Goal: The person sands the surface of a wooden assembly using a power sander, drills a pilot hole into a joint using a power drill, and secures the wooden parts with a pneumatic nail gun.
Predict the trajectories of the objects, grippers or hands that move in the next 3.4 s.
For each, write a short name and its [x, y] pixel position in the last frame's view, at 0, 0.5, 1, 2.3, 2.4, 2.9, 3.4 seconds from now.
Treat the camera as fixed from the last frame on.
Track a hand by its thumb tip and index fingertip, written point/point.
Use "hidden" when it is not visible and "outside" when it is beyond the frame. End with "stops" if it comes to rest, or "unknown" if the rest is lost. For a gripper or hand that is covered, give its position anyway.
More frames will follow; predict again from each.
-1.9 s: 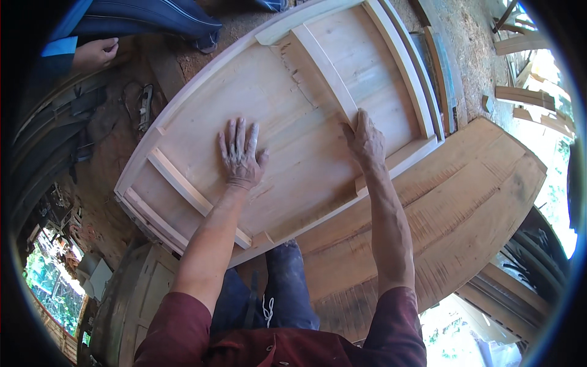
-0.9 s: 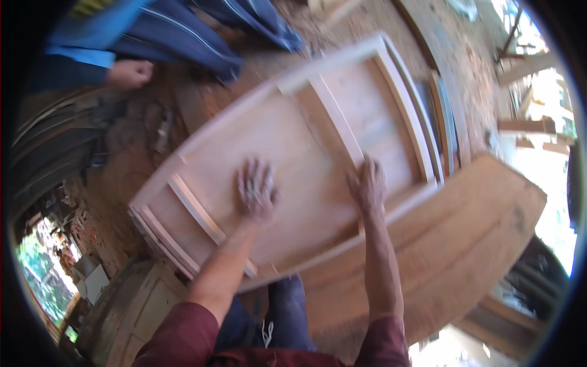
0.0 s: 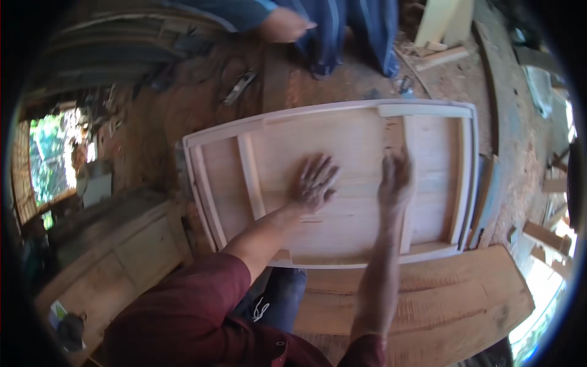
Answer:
wooden tabletop panel with rim: [335, 188] [335, 188] [321, 180] [262, 185] [255, 184] [241, 188] [241, 188]
wooden leg frame with crossbar: [252, 188] [252, 188] [252, 188] [252, 188] [250, 193] [197, 194] [166, 199]
left hand: [332, 193]/[336, 169] [311, 183]/[311, 164] [198, 154]/[181, 146] [207, 158]/[189, 141] [206, 157]/[185, 142] [206, 157]/[185, 143] [200, 152]/[188, 143]
right hand: [386, 160]/[403, 146] [349, 184]/[360, 176] [352, 184]/[364, 177] [320, 212]/[334, 208] [278, 218]/[290, 213] [252, 235]/[264, 227] [205, 255]/[216, 239]

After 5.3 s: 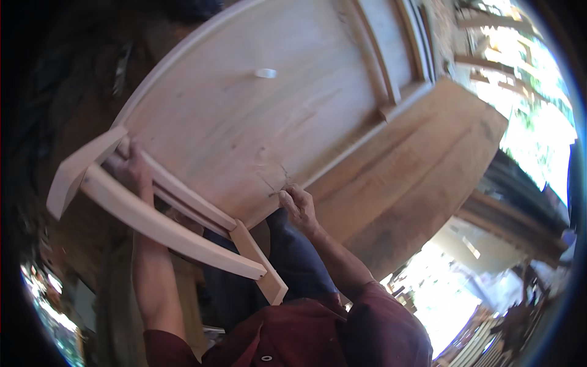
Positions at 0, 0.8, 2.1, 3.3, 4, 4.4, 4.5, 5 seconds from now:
wooden tabletop panel with rim: [275, 106] [237, 112] [220, 119] stops
wooden leg frame with crossbar: [160, 225] [128, 297] [143, 258] [117, 248] stops
red power drill: hidden hidden [218, 207] [160, 210] [163, 206] [153, 204] stops
left hand: [136, 140]/[109, 144] [109, 156]/[91, 160] [126, 265]/[157, 231] [120, 171]/[125, 157] [120, 167]/[124, 158] [113, 162]/[119, 154] [112, 161]/[118, 152] [110, 160]/[116, 150]
right hand: [285, 191]/[283, 194] [312, 145]/[307, 146] [251, 239]/[241, 203] [190, 237]/[172, 218] [192, 238]/[179, 211] [182, 241]/[173, 201] [183, 239]/[173, 199] [178, 237]/[171, 201]

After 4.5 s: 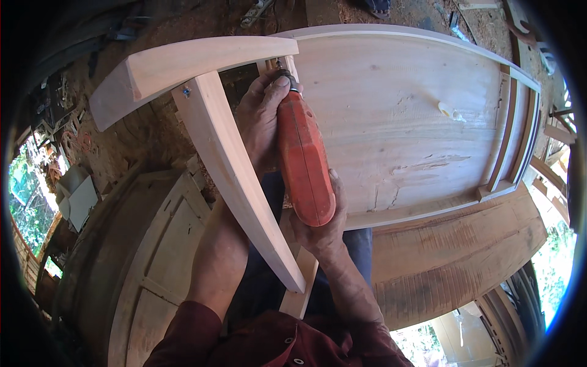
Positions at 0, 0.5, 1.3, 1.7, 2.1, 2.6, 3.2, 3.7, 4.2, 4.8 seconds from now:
red power drill: [304, 156] [301, 154] [293, 152] [287, 156] [282, 155] [275, 156] [277, 160] [325, 171] [341, 170] [365, 157]
left hand: [282, 77]/[286, 74] [281, 74]/[286, 69] [274, 70]/[282, 67] [277, 54]/[281, 63] [273, 53]/[274, 60] [268, 55]/[271, 64] [264, 59]/[271, 70] [284, 71]/[294, 72] [286, 74]/[303, 72] [297, 69]/[306, 63]
right hand: [295, 212]/[330, 169] [292, 207]/[331, 170] [282, 203]/[322, 168] [284, 208]/[316, 172] [295, 209]/[314, 171] [291, 212]/[293, 176] [294, 213]/[297, 182] [329, 220]/[362, 195] [335, 222]/[353, 188] [361, 213]/[365, 176]

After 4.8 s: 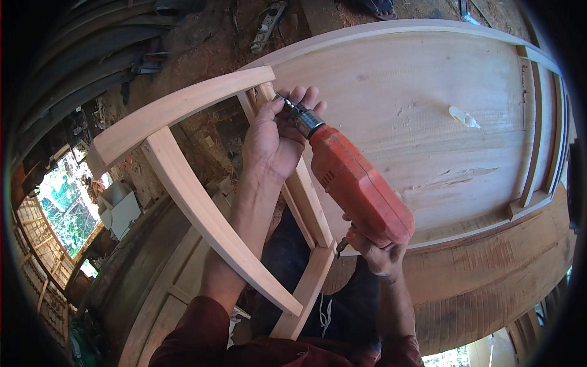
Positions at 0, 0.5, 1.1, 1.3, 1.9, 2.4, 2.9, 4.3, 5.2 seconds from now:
wooden leg frame with crossbar: [209, 220] [209, 220] [209, 220] [209, 220] [209, 220] [209, 220] [209, 220] [228, 215] [203, 222]
red power drill: [358, 183] [369, 168] [367, 155] [369, 151] [373, 146] [379, 143] [401, 160] [443, 186] [443, 186]
left hand: [278, 99]/[285, 92] [274, 93]/[289, 90] [273, 96]/[288, 94] [271, 96]/[286, 94] [272, 95]/[287, 87] [272, 95]/[285, 93] [310, 93]/[325, 92] [271, 90]/[261, 74] [254, 101]/[249, 95]
right hand: [357, 243]/[366, 202] [412, 221]/[365, 176] [376, 202]/[382, 165] [380, 196]/[384, 163] [388, 189]/[390, 156] [389, 188]/[391, 160] [412, 206]/[413, 175] [276, 97]/[288, 91] [286, 121]/[289, 103]

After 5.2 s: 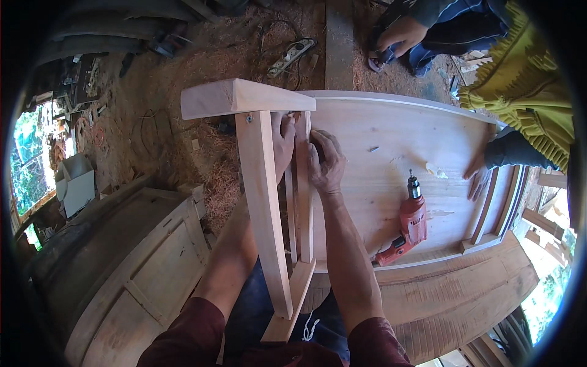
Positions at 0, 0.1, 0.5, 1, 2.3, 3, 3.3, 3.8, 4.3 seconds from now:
wooden leg frame with crossbar: [266, 202] [267, 202] [276, 204] [268, 225] stops
blue and grey pneumatic nail gun: [228, 128] [228, 128] [228, 128] [228, 128] [244, 111] [240, 137] [147, 162] outside [356, 231]
orange air hose: hidden hidden hidden hidden [233, 96] [207, 124] [184, 153] [119, 285] [236, 354]
left hand: [291, 120]/[288, 114] [293, 123]/[292, 116] [292, 127]/[290, 127] [233, 220]/[231, 217] [203, 201]/[206, 202] [206, 201]/[211, 201] [181, 213]/[187, 214] [91, 138]/[109, 115] [165, 173]/[213, 156]
right hand: [311, 145]/[316, 132] [312, 146]/[316, 132] [312, 148]/[316, 133] [404, 162]/[407, 143] [256, 122]/[253, 119] [248, 139]/[257, 141] [160, 177]/[173, 178] [330, 320]/[303, 298] [367, 213]/[351, 203]

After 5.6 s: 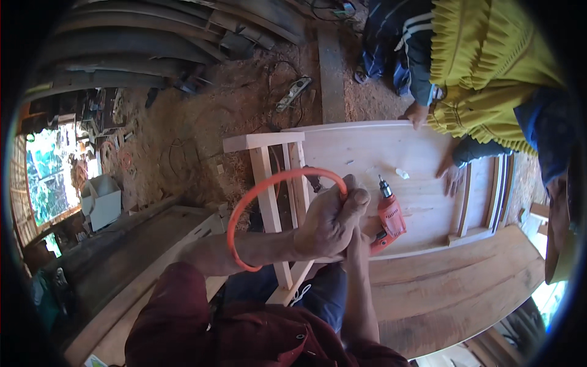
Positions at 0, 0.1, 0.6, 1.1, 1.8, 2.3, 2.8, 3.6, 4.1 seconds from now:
wooden leg frame with crossbar: [271, 211] [271, 211] [271, 211] [275, 198] [280, 177] [280, 175] [279, 174] [279, 176] [275, 178]
blue and grey pneumatic nail gun: [316, 183] [327, 185] [349, 153] [343, 141] [344, 146] [343, 148] [344, 149] stops
orange air hose: [261, 186] [269, 178] [232, 68] [230, 114] [197, 125] [184, 132] [179, 138] [171, 151] [164, 152]
left hand: [368, 221]/[366, 221] [377, 190]/[374, 207] [156, 167]/[154, 155] [228, 163]/[243, 126] [266, 160]/[241, 127] [265, 154]/[241, 130] [263, 152]/[243, 133] [257, 150]/[241, 133] [248, 152]/[234, 133]
right hand: [361, 215]/[353, 214] [363, 220]/[364, 213] [347, 172]/[348, 157] [339, 156]/[339, 143] stops

